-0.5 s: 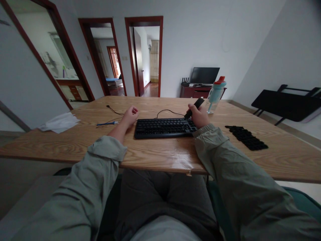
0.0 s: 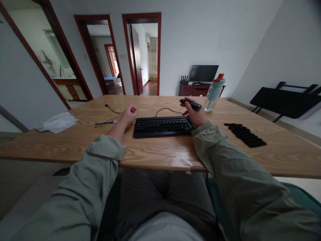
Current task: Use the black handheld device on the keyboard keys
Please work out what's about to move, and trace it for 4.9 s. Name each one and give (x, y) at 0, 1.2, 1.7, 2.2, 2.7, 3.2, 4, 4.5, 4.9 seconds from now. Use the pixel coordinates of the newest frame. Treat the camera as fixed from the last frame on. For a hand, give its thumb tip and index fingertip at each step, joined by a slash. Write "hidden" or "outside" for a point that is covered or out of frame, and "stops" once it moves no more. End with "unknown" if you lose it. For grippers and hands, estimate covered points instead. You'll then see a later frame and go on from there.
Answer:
black handheld device: (191, 104) (186, 103) (197, 94) (189, 101) (171, 119) (168, 119) (171, 119) (176, 118) (176, 118)
left hand: (136, 113)/(136, 111) (136, 114)/(137, 111) (136, 114)/(137, 113) (137, 114)/(138, 113) (148, 116)/(151, 110) (159, 122)/(163, 113) (153, 117)/(156, 113) (149, 116)/(151, 114) (150, 117)/(152, 115)
right hand: (185, 102)/(184, 98) (180, 111)/(181, 101) (194, 98)/(196, 93) (187, 104)/(189, 105) (171, 122)/(169, 120) (168, 121)/(166, 121) (173, 122)/(171, 117) (173, 117)/(174, 121) (174, 115)/(176, 121)

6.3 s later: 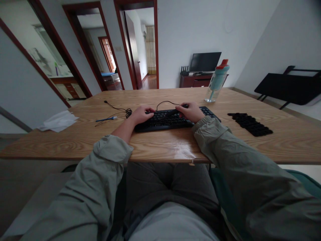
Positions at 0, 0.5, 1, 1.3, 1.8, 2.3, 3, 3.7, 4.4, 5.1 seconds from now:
black handheld device: (177, 110) (176, 111) (174, 108) (174, 111) (170, 120) (166, 122) (162, 127) (163, 126) (162, 113) (161, 105)
left hand: (153, 114)/(155, 113) (153, 114)/(155, 113) (157, 116)/(158, 114) (157, 117)/(157, 114) (157, 118)/(158, 114) (157, 121)/(159, 116) (157, 120)/(159, 116) (156, 120)/(158, 118) (153, 118)/(159, 118) (153, 119)/(159, 119)
right hand: (175, 107)/(177, 111) (174, 108)/(177, 112) (171, 106)/(174, 107) (171, 110)/(173, 110) (169, 120)/(171, 118) (167, 122)/(170, 123) (160, 130)/(162, 128) (161, 128)/(164, 126) (160, 115)/(163, 113) (159, 108)/(163, 108)

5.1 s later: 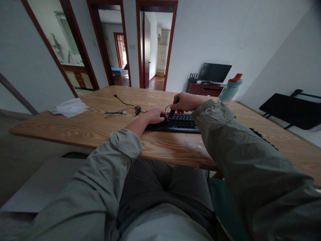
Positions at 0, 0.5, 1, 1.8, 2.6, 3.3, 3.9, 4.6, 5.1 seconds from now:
black handheld device: (174, 106) (174, 106) (173, 104) (174, 103) (173, 102) (172, 103) (173, 100) (174, 100) (170, 99)
left hand: (162, 119)/(167, 120) (170, 118)/(169, 118) (171, 117)/(169, 119) (171, 117)/(169, 119) (169, 117)/(170, 116) (168, 117)/(168, 118) (156, 110)/(155, 112) stops
right hand: (171, 109)/(175, 110) (169, 110)/(175, 110) (167, 105)/(173, 107) (168, 105)/(170, 109) (168, 107)/(167, 112) (173, 98)/(166, 108) (174, 99)/(167, 110) (172, 97)/(165, 108) (169, 95)/(163, 105)

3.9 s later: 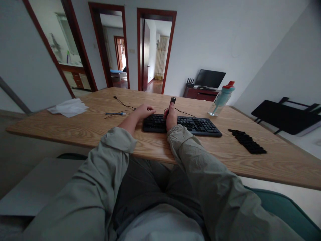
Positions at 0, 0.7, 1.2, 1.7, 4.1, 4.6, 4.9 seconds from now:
black handheld device: (172, 103) (173, 104) (169, 103) (195, 106) hidden hidden outside
right hand: (173, 103)/(167, 113) (172, 101)/(164, 111) (168, 99)/(163, 108) (205, 100)/(192, 107) unknown

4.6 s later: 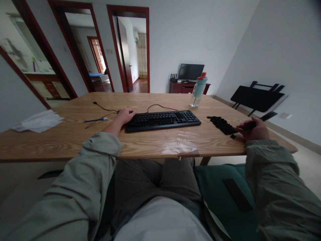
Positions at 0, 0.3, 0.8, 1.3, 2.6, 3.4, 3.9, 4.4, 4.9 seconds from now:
black handheld device: hidden (287, 117) (236, 132) hidden (218, 99) (158, 106) (157, 107) (155, 109) (151, 112)
left hand: (136, 113)/(135, 115) (135, 113)/(136, 115) (135, 113)/(136, 114) (135, 113)/(135, 115) (136, 113)/(136, 115) (148, 118)/(147, 118) (145, 120)/(147, 119) (144, 121)/(146, 121) (143, 121)/(144, 122)

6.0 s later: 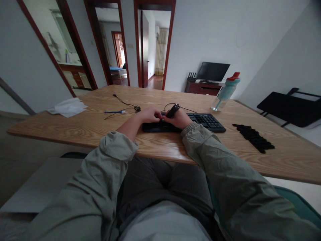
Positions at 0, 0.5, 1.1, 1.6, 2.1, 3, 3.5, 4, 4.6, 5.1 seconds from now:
black handheld device: (172, 111) (170, 110) (169, 106) (169, 105) (168, 104) (167, 104) (168, 99) (174, 105) (183, 111) (184, 111)
left hand: (158, 121)/(162, 120) (156, 122)/(160, 122) (156, 122)/(159, 122) (161, 122)/(163, 121) (162, 122)/(162, 121) (160, 121)/(161, 121) (152, 108)/(151, 112) (154, 110)/(153, 113) (162, 112)/(162, 112) (162, 115)/(162, 114)
right hand: (162, 118)/(165, 119) (162, 117)/(166, 119) (161, 115)/(166, 118) (159, 115)/(165, 117) (160, 112)/(164, 114) (170, 98)/(162, 110) (168, 97)/(163, 108) (167, 108)/(167, 115) (176, 114)/(171, 111) (173, 110)/(171, 111)

